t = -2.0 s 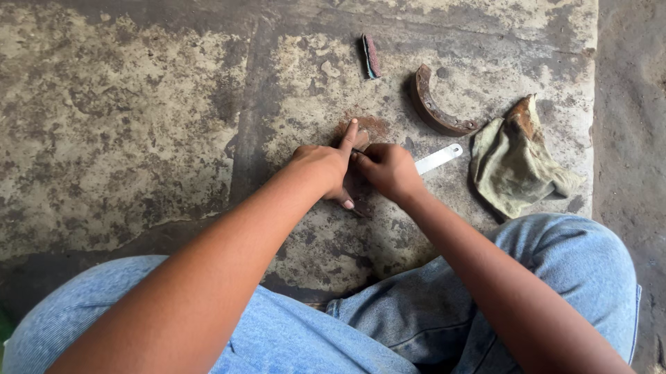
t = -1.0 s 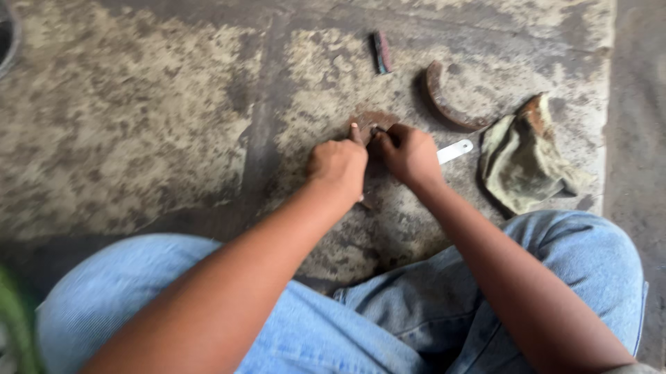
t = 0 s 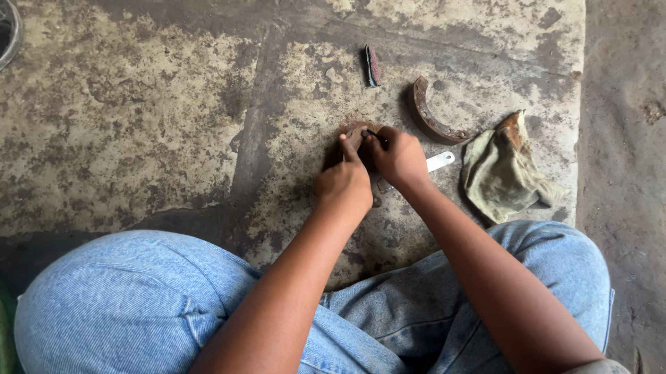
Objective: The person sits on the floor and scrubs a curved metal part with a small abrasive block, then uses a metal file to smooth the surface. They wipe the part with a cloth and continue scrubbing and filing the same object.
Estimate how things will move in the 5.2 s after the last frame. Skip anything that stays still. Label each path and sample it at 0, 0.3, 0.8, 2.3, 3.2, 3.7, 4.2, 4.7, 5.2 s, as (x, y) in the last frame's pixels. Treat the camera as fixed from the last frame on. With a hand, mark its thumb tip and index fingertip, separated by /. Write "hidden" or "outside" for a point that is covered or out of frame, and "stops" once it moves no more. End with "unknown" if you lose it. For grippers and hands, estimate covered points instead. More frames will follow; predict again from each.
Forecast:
small dark abrasive piece: (369, 134) (371, 137) (363, 149) (375, 141) (376, 143) (375, 134) (373, 140) (367, 157) (370, 158)
left hand: (360, 191)/(336, 138) (367, 203)/(336, 134) (368, 208)/(342, 132) (370, 203)/(344, 130) (371, 205)/(347, 131) (373, 202)/(347, 129) (371, 203)/(346, 130) (353, 194)/(344, 129) (356, 196)/(346, 127)
right hand: (370, 138)/(376, 139) (371, 142)/(378, 143) (361, 152)/(369, 153) (377, 141)/(377, 148) (374, 142)/(375, 145) (374, 137)/(379, 138) (376, 137)/(379, 138) (357, 154)/(363, 155) (364, 156)/(370, 160)

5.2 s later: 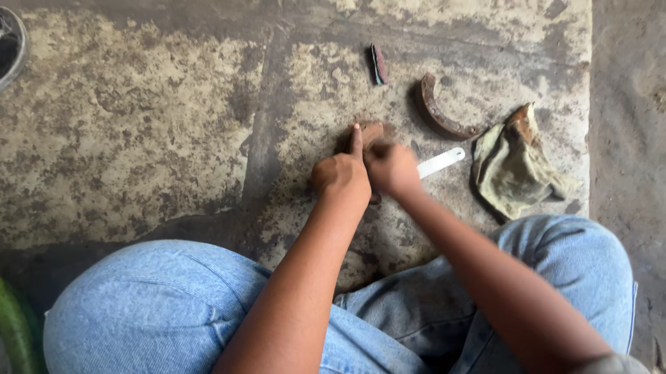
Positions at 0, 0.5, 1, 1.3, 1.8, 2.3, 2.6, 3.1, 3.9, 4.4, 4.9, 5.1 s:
rusty curved brake shoe: (366, 138) (364, 140) (364, 137) (355, 146) (350, 144) (360, 133) (353, 132) (355, 133) (357, 134) (358, 138) (363, 137) (368, 137)
small dark abrasive piece: (371, 152) (377, 138) (365, 154) (390, 124) (382, 129) (377, 137) (371, 133) (353, 154) (364, 142) (372, 132) (362, 156) (369, 154)
left hand: (359, 190)/(347, 120) (377, 201)/(348, 128) (365, 190)/(346, 122) (359, 193)/(335, 115) (338, 178)/(339, 125) (331, 164)/(346, 112) (323, 167)/(339, 124) (329, 162)/(342, 122) (337, 172)/(341, 130) (340, 171)/(343, 133) (346, 165)/(346, 135) (351, 162)/(351, 131)
right hand: (365, 150)/(371, 154) (371, 133)/(379, 141) (365, 157)/(371, 161) (385, 129)/(400, 134) (379, 133)/(392, 137) (375, 143)/(386, 144) (370, 138)/(376, 137) (349, 157)/(352, 153) (366, 142)/(367, 143) (373, 136)/(378, 145) (358, 159)/(365, 164) (366, 155)/(371, 160)

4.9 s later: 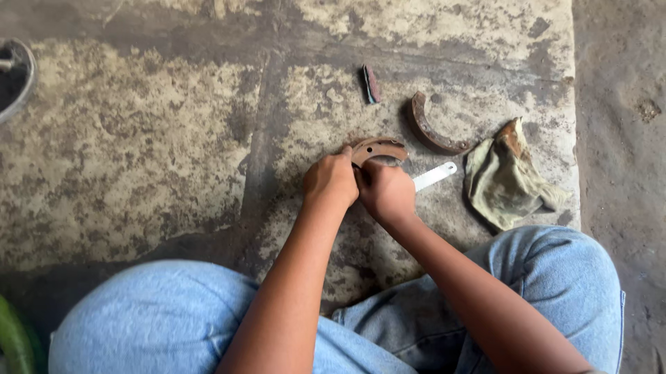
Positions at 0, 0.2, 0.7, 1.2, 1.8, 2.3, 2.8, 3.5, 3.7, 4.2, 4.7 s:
small dark abrasive piece: (361, 170) (368, 168) (399, 145) (397, 147) (384, 158) (380, 160) (399, 145) (376, 165) (391, 152) (397, 142) (384, 162)
left hand: (346, 179)/(345, 150) (350, 176)/(350, 146) (357, 176)/(349, 178) (357, 176)/(350, 180) (352, 180)/(350, 177) (349, 181)/(352, 177) (350, 179)/(353, 177) (355, 179)/(354, 176) (355, 180)/(355, 176) (357, 179)/(356, 175) (363, 168)/(353, 184)
right hand: (357, 173)/(364, 177) (365, 169)/(370, 173) (405, 152)/(395, 143) (391, 151)/(395, 141) (388, 164)/(396, 159) (378, 165)/(383, 158) (398, 144)/(402, 145) (375, 168)/(383, 168) (389, 148)/(392, 151) (395, 142)/(402, 148) (385, 165)/(390, 158)

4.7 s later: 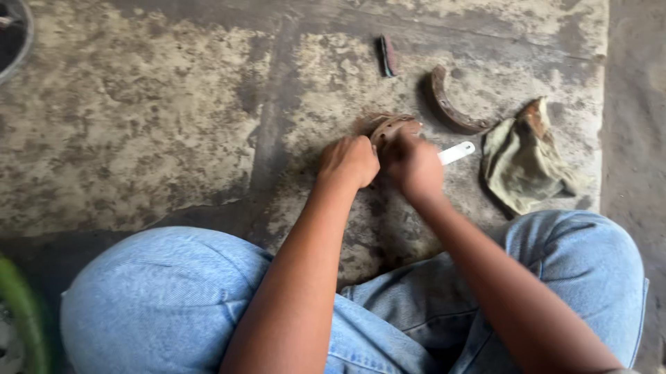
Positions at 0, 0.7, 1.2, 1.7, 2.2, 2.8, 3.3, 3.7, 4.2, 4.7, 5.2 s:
small dark abrasive piece: (391, 148) (389, 155) (383, 150) (388, 146) (377, 148) (389, 148) (390, 143) (381, 155) (385, 141) (381, 149) (406, 126)
left hand: (370, 154)/(359, 170) (369, 148)/(361, 147) (362, 155)/(352, 141) (356, 157)/(354, 149) (361, 153)/(350, 143) (358, 156)/(351, 147) (360, 163)/(354, 155) (367, 164)/(355, 155) (360, 170)/(354, 166) (359, 164)/(354, 161) (362, 164)/(371, 132)
right hand: (392, 151)/(398, 143) (389, 151)/(396, 151) (379, 152)/(381, 154) (384, 151)/(384, 152) (374, 153)/(382, 154) (385, 151)/(390, 153) (385, 145)/(392, 150) (379, 156)/(390, 162) (383, 144)/(394, 142) (374, 145)/(383, 153) (400, 126)/(416, 122)

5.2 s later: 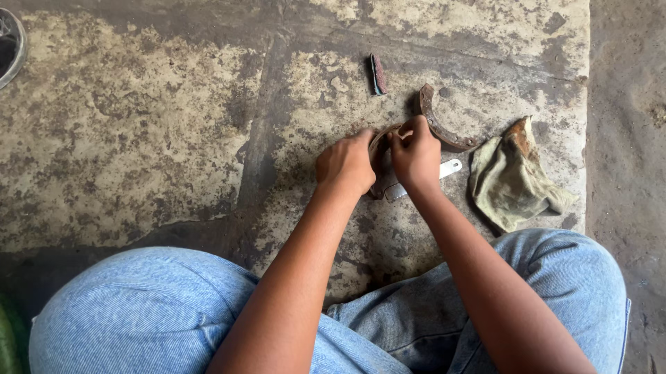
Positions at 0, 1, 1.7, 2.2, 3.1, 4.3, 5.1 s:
small dark abrasive piece: (396, 134) (384, 157) (395, 145) (385, 175) (402, 125) (407, 127) (380, 156)
left hand: (352, 172)/(362, 139) (350, 177)/(368, 130) (358, 177)/(371, 127) (366, 187)/(369, 126) (353, 184)/(367, 125) (363, 185)/(377, 127) (356, 184)/(373, 130)
right hand: (391, 134)/(407, 131) (379, 158)/(382, 159) (393, 146)/(391, 143) (392, 189)/(388, 190) (405, 127)/(410, 126) (406, 123)/(413, 128) (384, 167)/(380, 161)

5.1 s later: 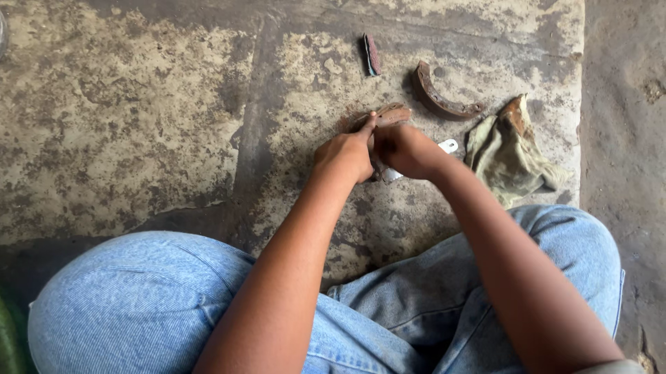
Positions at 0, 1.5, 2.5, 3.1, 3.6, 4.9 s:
small dark abrasive piece: (378, 143) (385, 145) (387, 124) stops
left hand: (353, 172)/(370, 117) (359, 169)/(372, 111) (366, 171)/(374, 113) (367, 172)/(376, 115) (368, 173)/(376, 115) (367, 167)/(380, 115)
right hand: (382, 154)/(377, 148) (388, 156)/(386, 150) (386, 128)/(394, 132) (393, 120)/(393, 117) (394, 117)/(399, 123) (390, 126)/(399, 132)

